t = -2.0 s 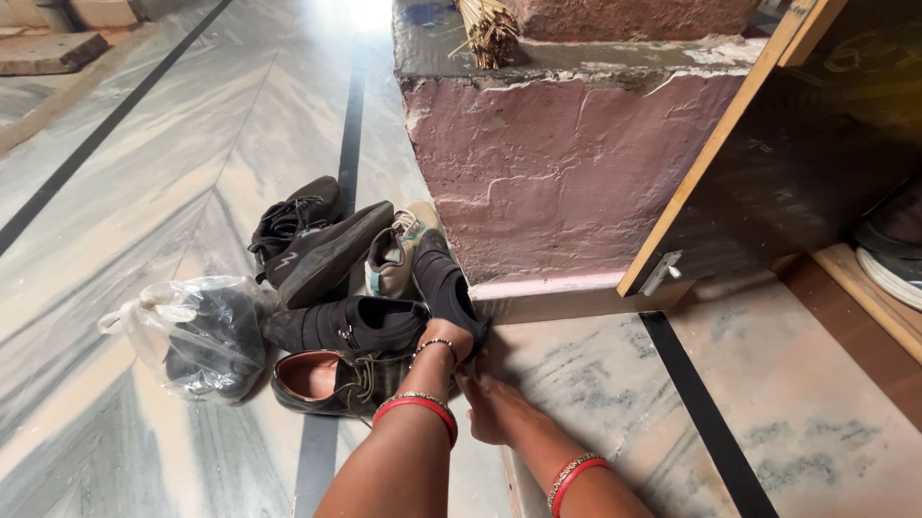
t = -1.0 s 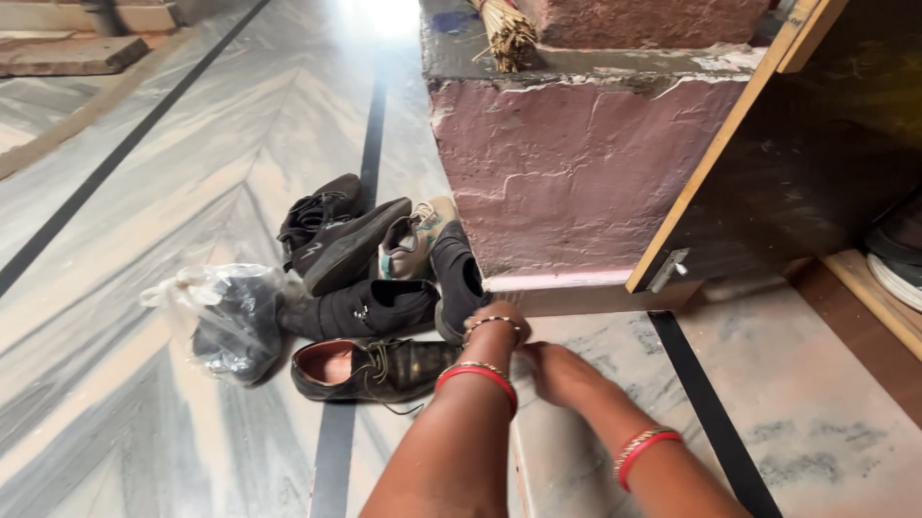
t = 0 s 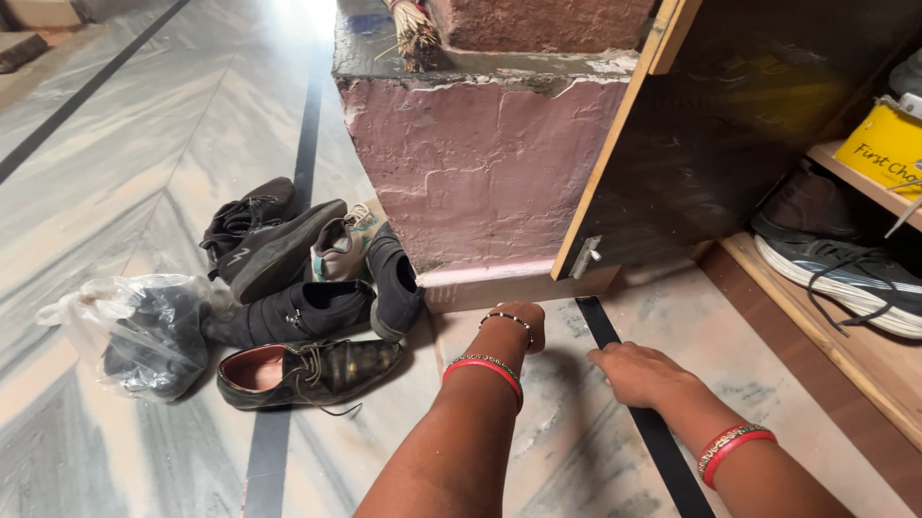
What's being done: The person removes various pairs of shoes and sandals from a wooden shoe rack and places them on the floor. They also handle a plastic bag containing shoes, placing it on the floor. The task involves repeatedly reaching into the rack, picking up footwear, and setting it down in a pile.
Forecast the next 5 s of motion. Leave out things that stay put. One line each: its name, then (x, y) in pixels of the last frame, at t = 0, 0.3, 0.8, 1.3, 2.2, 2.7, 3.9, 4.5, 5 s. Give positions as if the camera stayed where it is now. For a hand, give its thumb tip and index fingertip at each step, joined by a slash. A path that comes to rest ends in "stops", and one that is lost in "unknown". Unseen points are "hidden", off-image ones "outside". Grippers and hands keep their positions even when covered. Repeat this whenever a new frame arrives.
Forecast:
shiny black lace-up dress shoe: hidden hidden outside outside outside outside (804, 375) (598, 331) (467, 318)
left hand: (517, 341)/(522, 341) (529, 336)/(535, 330) (681, 330)/(667, 323) (823, 373)/(818, 365) (865, 435)/(869, 431) (856, 432)/(861, 431) (692, 377)/(666, 317) (538, 361)/(527, 321) (413, 372)/(411, 337)
right hand: (623, 376)/(591, 357) (640, 381)/(613, 354) (757, 403)/(734, 371) (899, 419)/(893, 392) outside outside (886, 331)/(873, 321) (643, 277)/(645, 279) (532, 280)/(530, 269)

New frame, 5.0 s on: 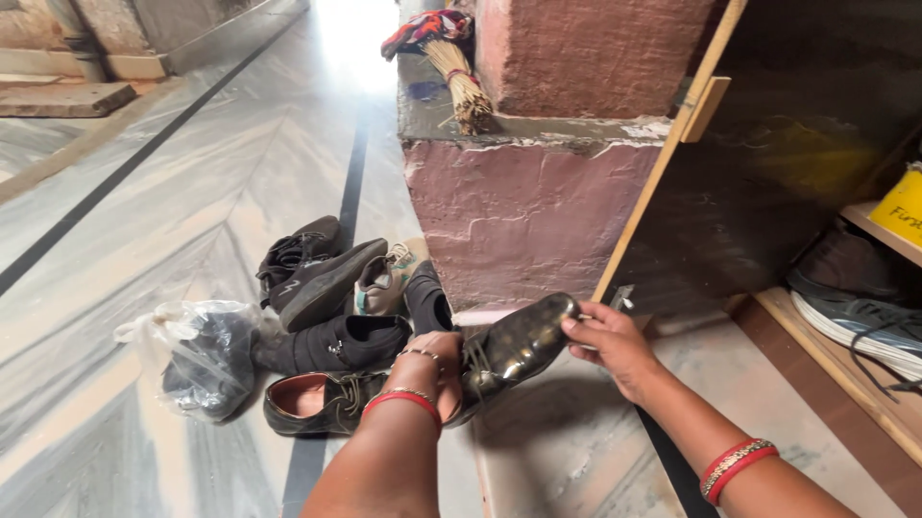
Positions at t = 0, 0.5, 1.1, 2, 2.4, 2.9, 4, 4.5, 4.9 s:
shiny black lace-up dress shoe: (507, 353) (406, 333) (368, 308) (372, 296) (376, 311) stops
grey sneaker with white sole: (864, 328) (864, 328) (864, 328) (864, 328) (864, 328) (864, 328) (864, 328) (864, 328) (888, 347)
left hand: (452, 400)/(451, 367) (368, 370)/(367, 354) (354, 343)/(347, 348) (408, 316)/(393, 304) (504, 355)/(493, 356) (619, 369)/(606, 374) (908, 408)/(921, 407) (811, 407)/(824, 414) (788, 411)/(801, 419)
right hand: (567, 321)/(565, 311) (513, 381)/(514, 364) (504, 418)/(504, 399) (515, 426)/(517, 407) (547, 430)/(548, 409) (611, 437)/(612, 420) outside outside outside

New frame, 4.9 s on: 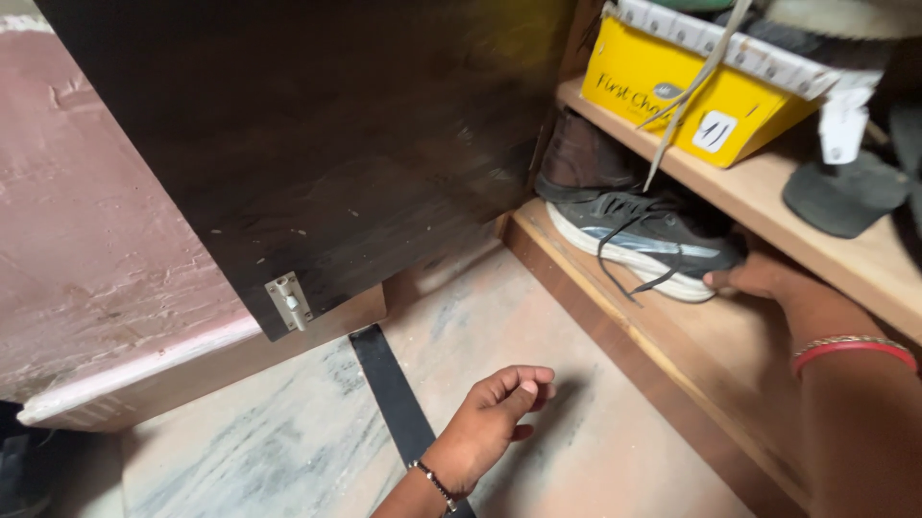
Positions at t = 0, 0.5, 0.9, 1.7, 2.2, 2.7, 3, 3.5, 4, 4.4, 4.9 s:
grey sneaker with white sole: (641, 245) (642, 269) (659, 328) (630, 348) outside (499, 502) (495, 516) outside outside outside outside
grey sneaker with white sole: hidden (760, 294) (754, 307) (777, 356) (710, 481) outside stops
left hand: (532, 385)/(552, 385) (539, 382)/(558, 384) (517, 390)/(534, 390) (514, 404)/(527, 408) (442, 400)/(449, 400) (402, 451)/(401, 440) (374, 474)/(349, 476) (302, 492)/(320, 438) (250, 497)/(277, 409) (99, 437)/(127, 404) outside/(5, 407)
right hand: (707, 280)/(736, 225) (702, 320)/(719, 275) (738, 365)/(737, 321) (639, 356)/(669, 342) (553, 479)/(596, 442) outside/(556, 501) outside/(546, 483) outside outside outside outside

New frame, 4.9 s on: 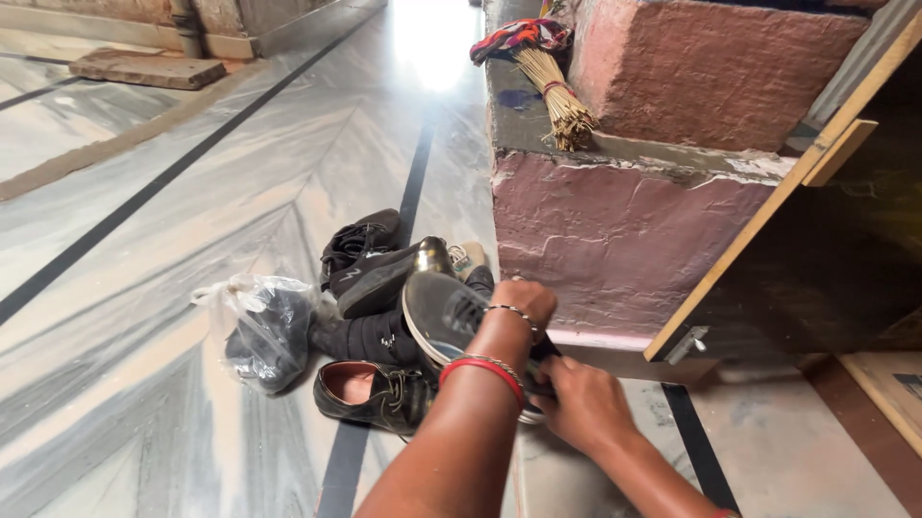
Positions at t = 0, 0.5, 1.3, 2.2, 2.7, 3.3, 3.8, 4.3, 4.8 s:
grey sneaker with white sole: (461, 328) (416, 277) (475, 270) (483, 307) stops
left hand: (532, 325)/(535, 316) (465, 272)/(472, 269) (472, 291)/(467, 274) (606, 377)/(596, 367) (665, 406)/(669, 396) (710, 438)/(720, 433) (687, 431)/(680, 416) (722, 451)/(718, 435) (718, 450)/(714, 434)
right hand: (537, 399)/(548, 377) (460, 342)/(461, 326) (465, 362)/(454, 334) (665, 425)/(657, 422) (781, 479)/(775, 475) outside (814, 506)/(818, 495) outside outside

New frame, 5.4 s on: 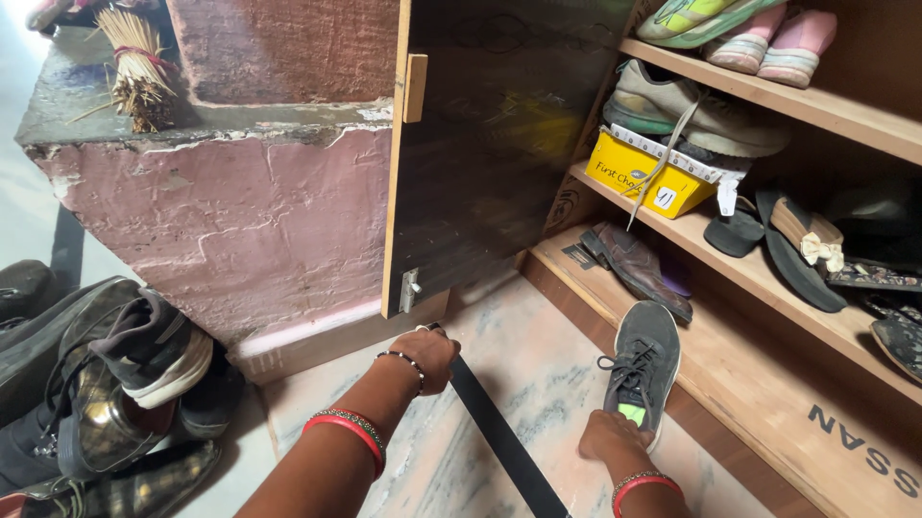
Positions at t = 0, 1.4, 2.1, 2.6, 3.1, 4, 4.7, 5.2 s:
grey sneaker with white sole: (641, 371) (536, 393) (440, 383) (345, 379) (132, 335) (30, 468) outside outside
left hand: (446, 376)/(444, 361) (436, 370)/(437, 355) (425, 380)/(434, 316) (346, 347)/(367, 303) (139, 310)/(135, 272) (1, 430)/(6, 412) (172, 347)/(167, 312) (160, 383)/(152, 377)
right hand: (586, 449)/(599, 429) (529, 353)/(528, 350) (441, 352)/(441, 346) (358, 328)/(357, 314) (171, 302)/(165, 281) (4, 506)/outside (158, 382)/(177, 339) (179, 418)/(219, 331)

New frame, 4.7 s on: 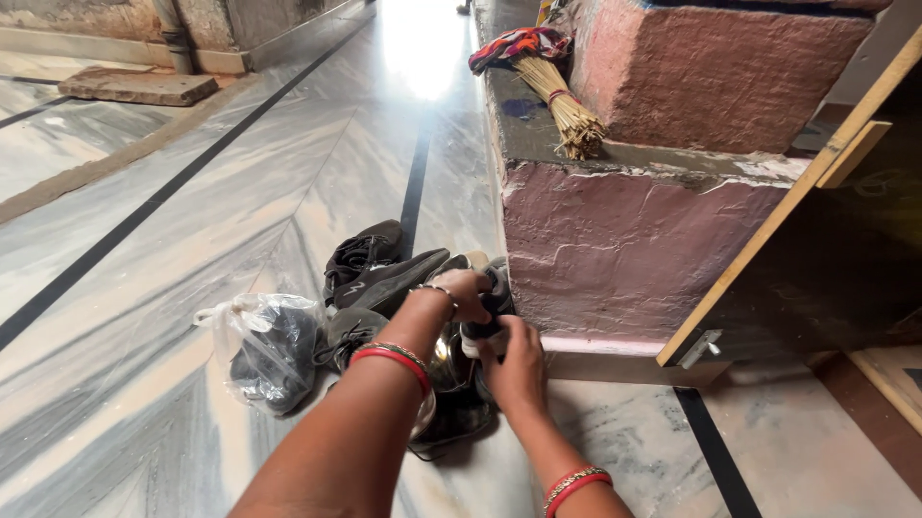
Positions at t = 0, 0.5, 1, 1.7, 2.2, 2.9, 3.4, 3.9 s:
grey sneaker with white sole: (360, 345) (360, 345) (361, 359) (322, 343) (321, 345) hidden hidden hidden
left hand: (484, 321)/(482, 290) (463, 344)/(454, 336) (380, 338)/(409, 332) (329, 341)/(344, 329) (460, 367)/(445, 338) (739, 444)/(740, 412) (913, 511)/(919, 482) outside
right hand: (474, 345)/(496, 317) (466, 377)/(505, 317) (461, 373)/(520, 319) (439, 390)/(472, 349) (507, 399)/(518, 377) (741, 454)/(743, 435) outside outside

